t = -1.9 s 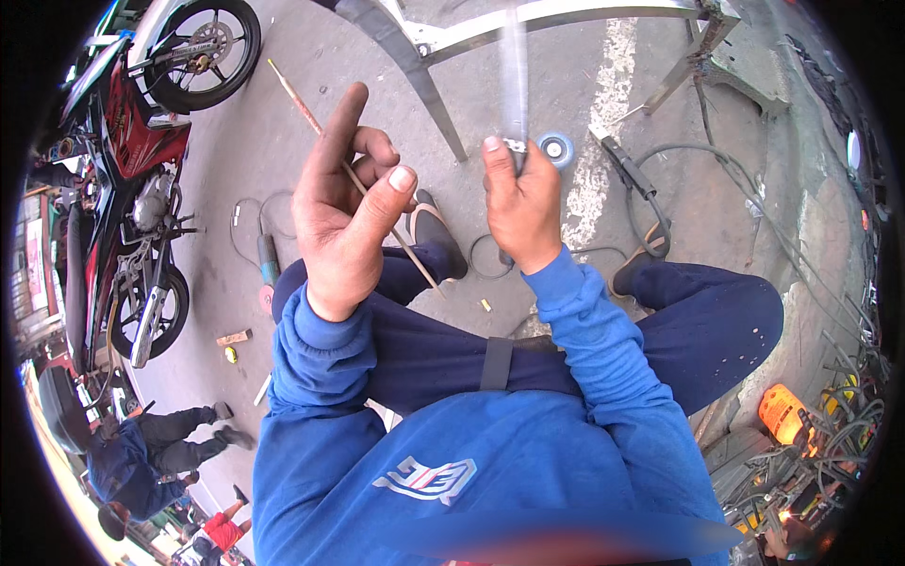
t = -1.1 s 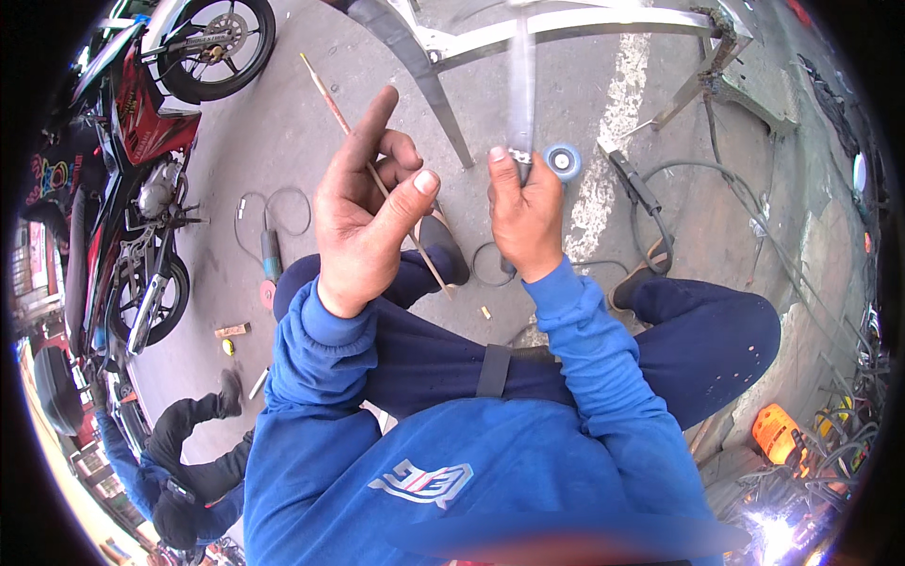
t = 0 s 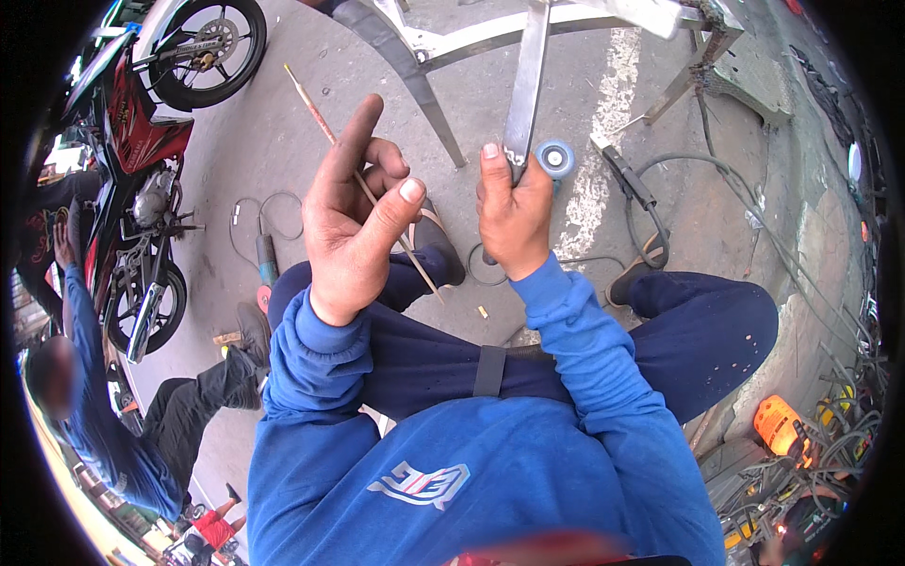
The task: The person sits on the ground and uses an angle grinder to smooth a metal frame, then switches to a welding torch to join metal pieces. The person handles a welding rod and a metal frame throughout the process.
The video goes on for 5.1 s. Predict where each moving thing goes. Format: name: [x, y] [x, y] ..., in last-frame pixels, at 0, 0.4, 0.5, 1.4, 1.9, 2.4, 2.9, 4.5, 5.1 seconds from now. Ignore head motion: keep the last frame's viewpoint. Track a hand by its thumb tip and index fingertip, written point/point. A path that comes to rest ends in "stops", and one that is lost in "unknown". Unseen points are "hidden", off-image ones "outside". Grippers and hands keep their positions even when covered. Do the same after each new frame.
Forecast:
metal chipping hammer: [523, 110] [483, 115] [514, 112] [482, 120] [529, 127] [491, 127] [474, 127] [486, 140] [466, 144]
thin welding rod: [362, 183] [367, 185] [369, 184] [268, 58] [260, 72] [258, 76] [258, 81] [264, 84] [259, 94]
left hand: [413, 181]/[374, 104] [414, 182]/[376, 106] [417, 178]/[377, 103] outside [203, 9]/[228, 3] [202, 18]/[223, 6] [197, 28]/[219, 16] [207, 30]/[232, 19] [205, 41]/[232, 26]
right hand: [480, 151]/[474, 170] [470, 156]/[469, 171] [477, 154]/[472, 170] [454, 150]/[457, 177] [470, 159]/[464, 182] [468, 166]/[463, 195] [470, 165]/[464, 195] [464, 171]/[468, 191] [463, 178]/[462, 190]

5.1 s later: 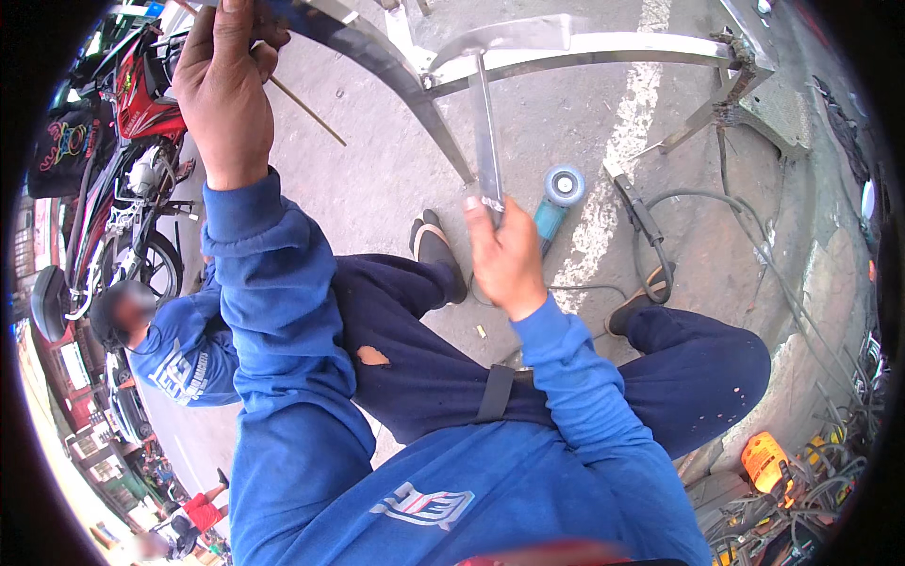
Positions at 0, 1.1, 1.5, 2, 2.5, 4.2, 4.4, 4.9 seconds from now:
metal chipping hammer: [488, 158] [571, 252] [525, 257] [545, 171] [560, 158] [531, 152] [526, 155] [525, 158]
thin welding rod: [269, 78] [305, 100] [318, 88] [317, 96] [319, 103] [320, 106] [322, 109] [325, 121]
left hand: [218, 11]/outside [220, 81]/[245, 42] [228, 56]/[272, 27] [298, 11]/[316, 2] outside [302, 22]/[312, 8] [305, 23]/[312, 9] [319, 40]/[317, 19]
right hand: [482, 195]/[478, 206] [567, 293]/[577, 297] [528, 293]/[539, 297] [527, 203]/[532, 205] [516, 191]/[516, 199] [501, 180]/[500, 184] [491, 181]/[492, 184] [503, 192]/[506, 194]

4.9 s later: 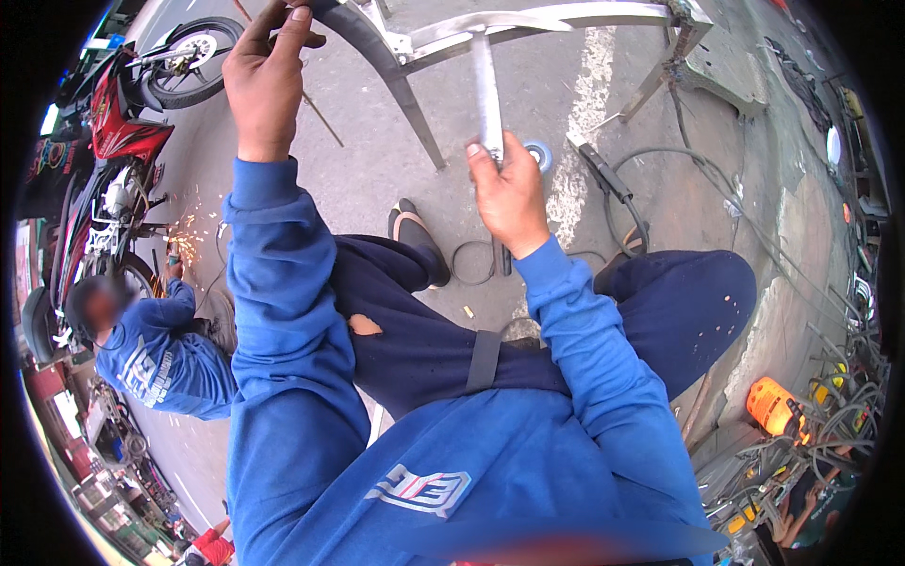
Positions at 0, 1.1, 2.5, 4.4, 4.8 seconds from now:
metal chipping hammer: [491, 116] [506, 259] stops
thin welding rod: [301, 92] [291, 117] [532, 208] [563, 227] [354, 374]
teal and black angle grinder: [537, 170] [537, 170] [509, 173] [642, 210] [701, 176]
left hand: [298, 16]/[294, 3] [293, 55]/[264, 24] [547, 225]/[546, 217] [605, 287]/[583, 232] [446, 393]/[419, 397]
right hand: [473, 150]/[476, 154] [517, 242]/[534, 234] [500, 226]/[535, 217] [674, 189]/[616, 118] [674, 169]/[657, 118]

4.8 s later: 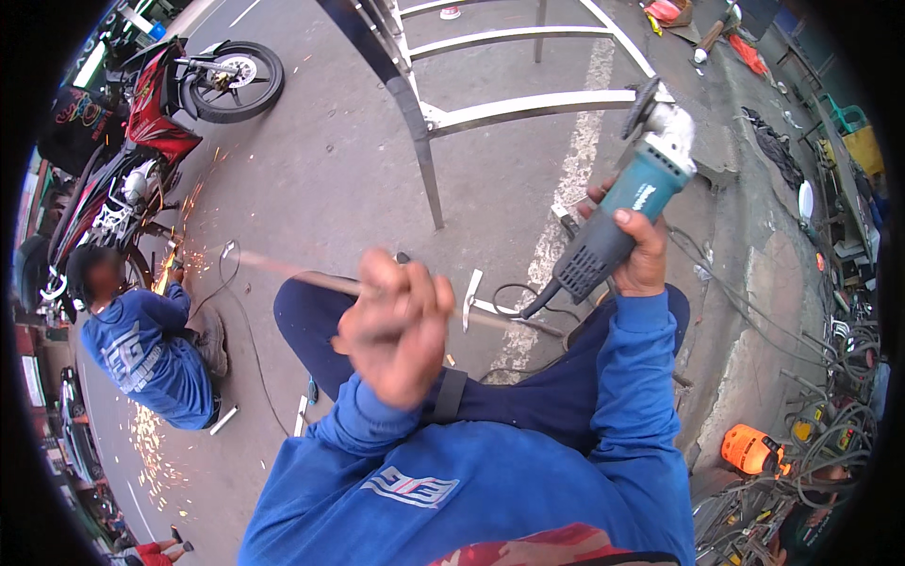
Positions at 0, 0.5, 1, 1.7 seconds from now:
thin welding rod: [389, 294] [392, 511] [567, 447] [589, 233]
teal and black angle grinder: [632, 207] [629, 204] [626, 201] [654, 189]
left hand: [446, 320]/[431, 313] outside unknown
right hand: [621, 212]/[614, 178] [623, 208]/[610, 181] [617, 212]/[605, 203] [653, 200]/[631, 165]

